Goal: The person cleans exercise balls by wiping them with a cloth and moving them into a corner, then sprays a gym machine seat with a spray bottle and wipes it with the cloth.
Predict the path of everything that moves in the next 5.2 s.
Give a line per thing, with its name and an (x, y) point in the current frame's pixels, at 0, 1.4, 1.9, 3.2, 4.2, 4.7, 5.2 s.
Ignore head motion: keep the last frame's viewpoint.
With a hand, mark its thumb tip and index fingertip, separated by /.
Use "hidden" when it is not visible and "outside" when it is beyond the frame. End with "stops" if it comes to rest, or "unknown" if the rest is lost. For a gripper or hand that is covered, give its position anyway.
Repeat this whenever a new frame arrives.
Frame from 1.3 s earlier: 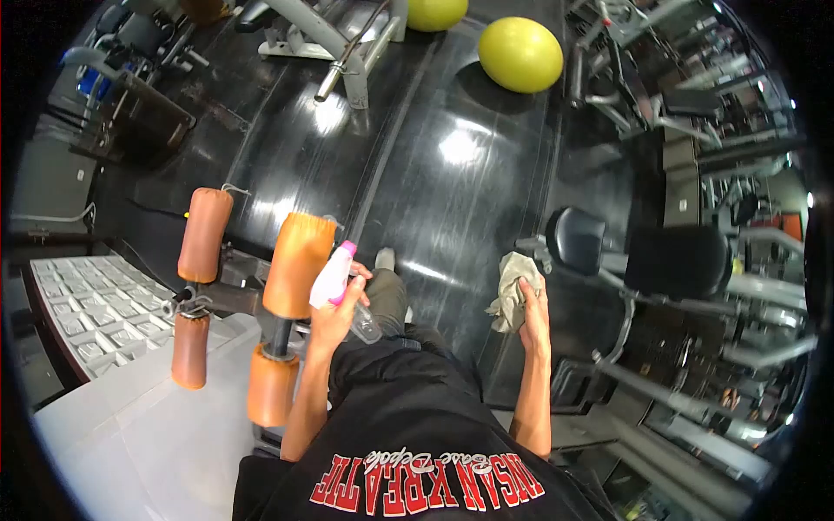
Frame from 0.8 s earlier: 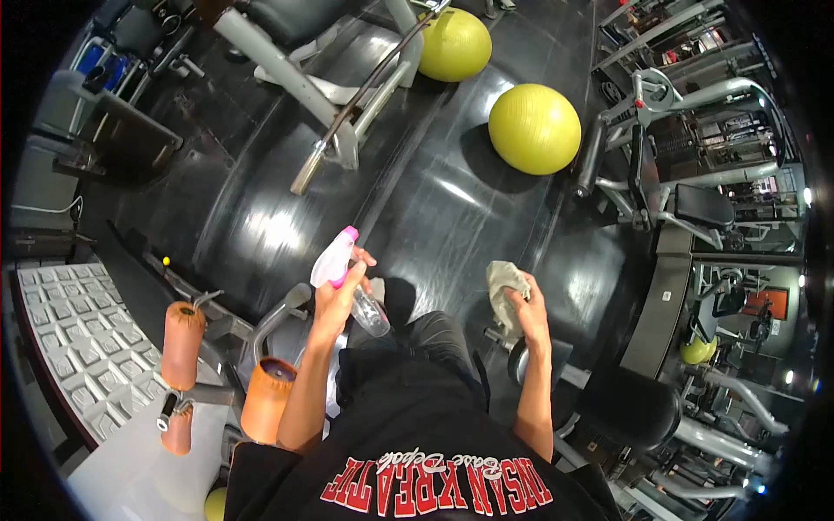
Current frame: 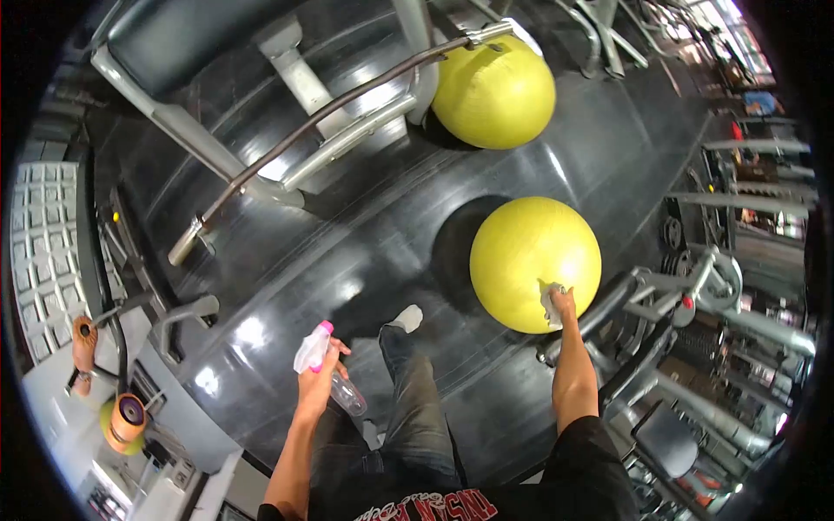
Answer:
yellow exercise ball: (534, 264) (394, 305) (395, 327) (401, 332) (395, 339) (397, 342) (390, 345)
clear spray bottle with pink nozzle: (331, 370) (375, 374) (379, 398) (418, 451) (393, 454) (392, 452) (378, 400)
gray-beige cloth: (553, 303) (434, 301) (435, 324) (451, 344) (417, 379) (368, 361) (373, 353)
left hand: (333, 346)/(337, 339) (364, 352)/(351, 350) (367, 379)/(358, 378) (409, 435)/(413, 442) (384, 442)/(386, 442) (383, 440)/(386, 441) (366, 385)/(357, 380)
right hand: (552, 289)/(567, 288) (433, 297)/(441, 281) (431, 325)/(440, 307) (441, 347)/(448, 324) (429, 391)/(416, 385) (391, 389)/(374, 387) (376, 341)/(375, 324)

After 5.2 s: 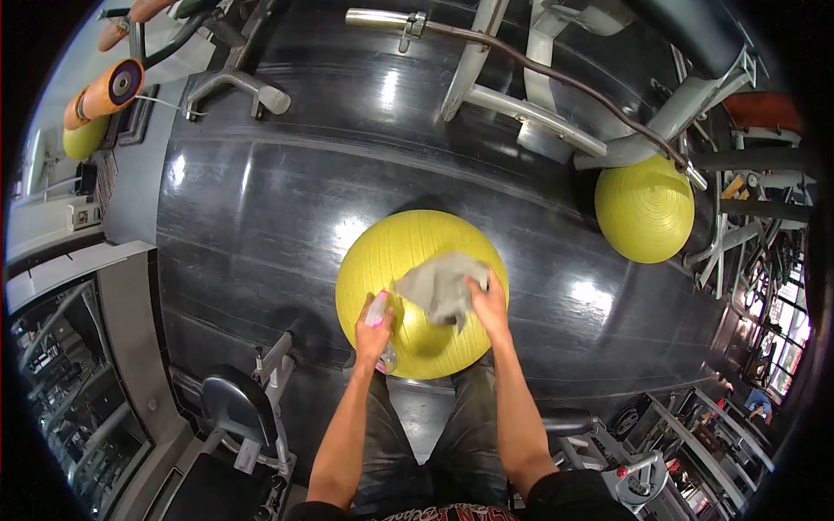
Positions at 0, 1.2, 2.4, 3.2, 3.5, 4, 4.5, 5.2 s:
clear spray bottle with pink nozzle: (380, 332) (395, 346) (389, 358) (387, 348) stops
gray-beige cloth: (443, 287) (431, 256) (487, 257) (451, 249) (458, 341) (449, 269) (485, 230) (479, 333)
left hand: (387, 309)/(378, 295) (402, 332)/(392, 312) (397, 344)/(388, 324) (398, 334)/(388, 315) (400, 332)/(390, 314) (393, 332)/(382, 314) stops
right hand: (465, 278)/(472, 263) (447, 268)/(439, 257) (488, 264)/(491, 254) (457, 268)/(459, 254) (465, 353)/(470, 339) (451, 295)/(456, 279) (480, 250)/(489, 238) (485, 324)/(488, 320)

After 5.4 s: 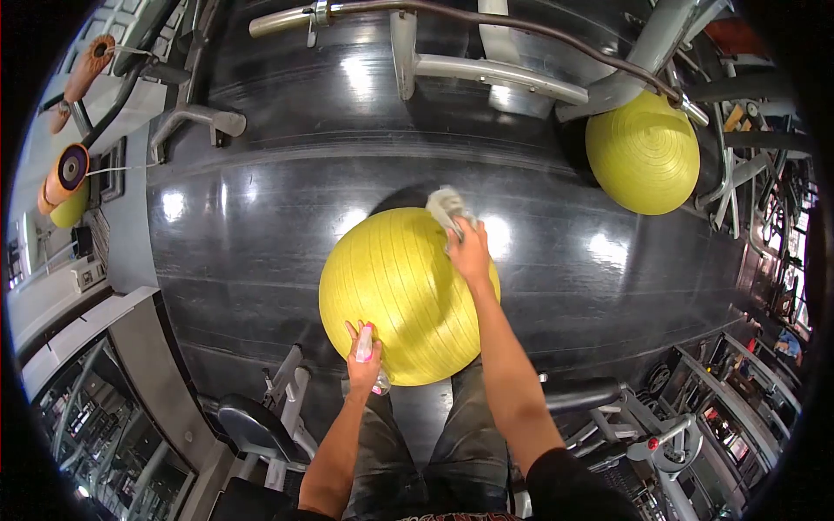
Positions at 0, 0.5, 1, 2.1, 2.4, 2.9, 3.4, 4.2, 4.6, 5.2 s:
clear spray bottle with pink nozzle: (370, 359) (372, 361) (375, 361) (380, 377) (389, 380) (387, 373) (355, 375) (387, 359) stops
gray-beige cloth: (448, 211) (460, 341) (475, 286) (413, 289) (429, 247) (356, 309) (435, 248) (412, 219) (355, 328) (390, 269)
left hand: (379, 343)/(365, 323) (380, 347)/(368, 325) (384, 347)/(371, 327) (391, 369)/(374, 341) (399, 371)/(381, 343) (400, 364)/(386, 336) (366, 358)/(363, 345) (404, 346)/(395, 339) (409, 350)/(399, 343) (398, 359)/(393, 351)
right hand: (451, 232)/(455, 218) (464, 360)/(466, 345) (481, 301)/(491, 292) (418, 311)/(419, 293) (431, 269)/(424, 258) (376, 314)/(364, 308) (442, 249)/(448, 235) (414, 229)/(413, 218) (366, 320)/(356, 321) (412, 271)/(400, 266)

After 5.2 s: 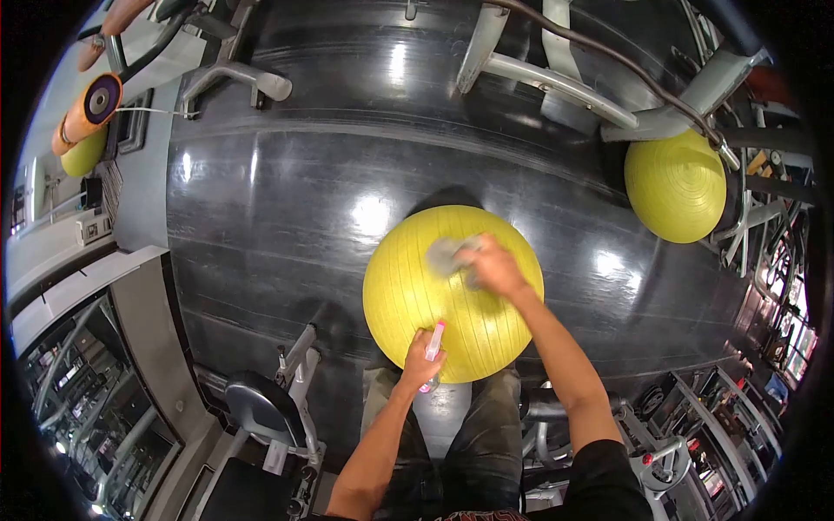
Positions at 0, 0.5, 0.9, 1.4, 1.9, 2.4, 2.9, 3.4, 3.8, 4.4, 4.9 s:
yellow exercise ball: (453, 293) (459, 293) (461, 290) (467, 285) (466, 279) (480, 274) (462, 262) (444, 264) (445, 263) (513, 339) (156, 358)
clear spray bottle with pink nozzle: (430, 356) (432, 353) (424, 348) (432, 340) (430, 330) (430, 327) (350, 302) (336, 290) (329, 300) (274, 469) (182, 491)
gray-beige cloth: (451, 258) (499, 273) (493, 226) (533, 227) (492, 370) (500, 238) (567, 218) (543, 245) hidden hidden hidden
left hand: (441, 350)/(438, 342) (441, 347)/(440, 337) (434, 339)/(432, 326) (443, 332)/(440, 319) (443, 321)/(439, 308) (444, 315)/(445, 301) (359, 272)/(354, 271) (345, 259)/(343, 257) (333, 260)/(337, 262) (240, 429)/(243, 399) (139, 461)/(142, 442)
right hand: (473, 264)/(461, 257) (515, 275)/(511, 261) (492, 239)/(500, 226) (531, 220)/(538, 215) (490, 370)/(491, 364) (499, 255)/(502, 235) (571, 217)/(571, 211) (538, 247)/(538, 246) (539, 244)/(529, 243) unknown

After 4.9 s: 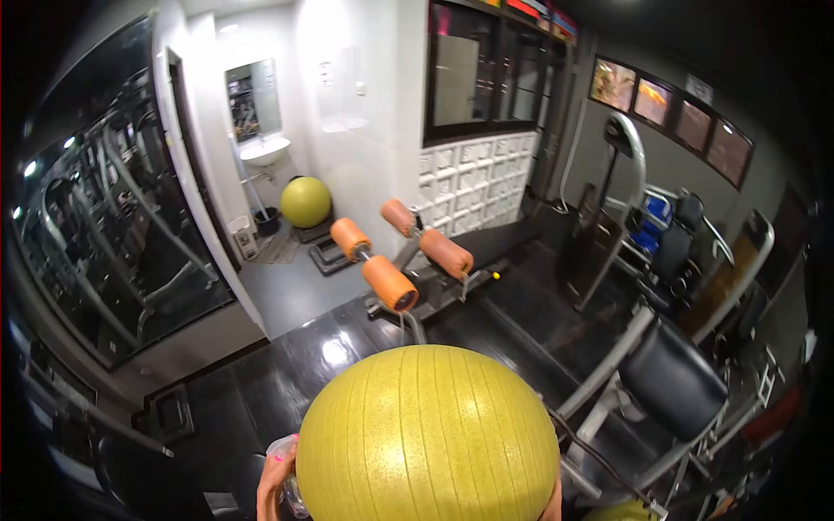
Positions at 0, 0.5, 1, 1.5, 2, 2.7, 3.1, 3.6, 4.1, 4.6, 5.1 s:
yellow exercise ball: (427, 456) (345, 387) (304, 294) (283, 246) (284, 213) (317, 185) (324, 181) (319, 191) (320, 214) stops
clear spray bottle with pink nozzle: (288, 475) (227, 433) (209, 329) (204, 274) (216, 221) (263, 169) (289, 160) (298, 169) (301, 191) (301, 207) (298, 203)
left hand: (295, 445)/(298, 441) (223, 398)/(227, 394) (210, 302)/(212, 304) (206, 255)/(207, 259) (223, 207)/(224, 209) (268, 165)/(271, 170) (295, 157)/(297, 161) (306, 167)/(307, 172) (309, 190)/(311, 194) (310, 205)/(312, 206) (303, 201)/(306, 202)

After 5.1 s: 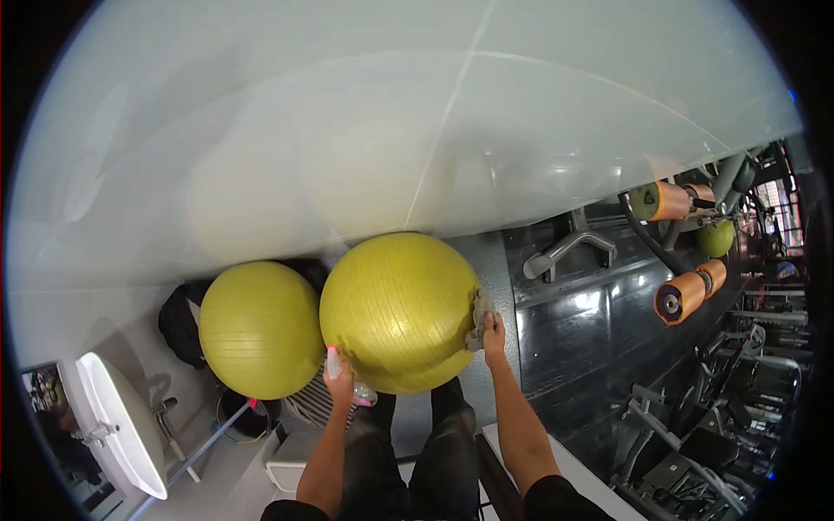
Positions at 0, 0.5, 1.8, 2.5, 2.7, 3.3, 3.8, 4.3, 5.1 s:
yellow exercise ball: (401, 313) (416, 293) stops
yellow exercise ball: (715, 237) (715, 237) (715, 237) (715, 237) (715, 237) (715, 237) (715, 237) (715, 234) (713, 263)
clear spray bottle with pink nozzle: (349, 379) (459, 417) (725, 328) (755, 289) (756, 275) (753, 235) (742, 239) (734, 257) (722, 285)
gray-beige cloth: (480, 319) (501, 380) (711, 400) (734, 349) (750, 325) (758, 279) (739, 250) (724, 244) (723, 269)
left hand: (346, 361)/(341, 351) (457, 392)/(455, 375) (730, 321)/(727, 321) (757, 288)/(755, 287) (757, 274)/(755, 273) (754, 233)/(752, 232) (742, 236)/(739, 234) (733, 254)/(731, 254) (722, 278)/(719, 276)
right hand: (488, 314)/(490, 311) (520, 380)/(503, 366) (717, 404)/(714, 397) (740, 354)/(735, 348) (755, 328)/(750, 323) (761, 278)/(757, 277) (742, 246)/(739, 247) (724, 244)/(725, 241) (723, 265)/(720, 258)

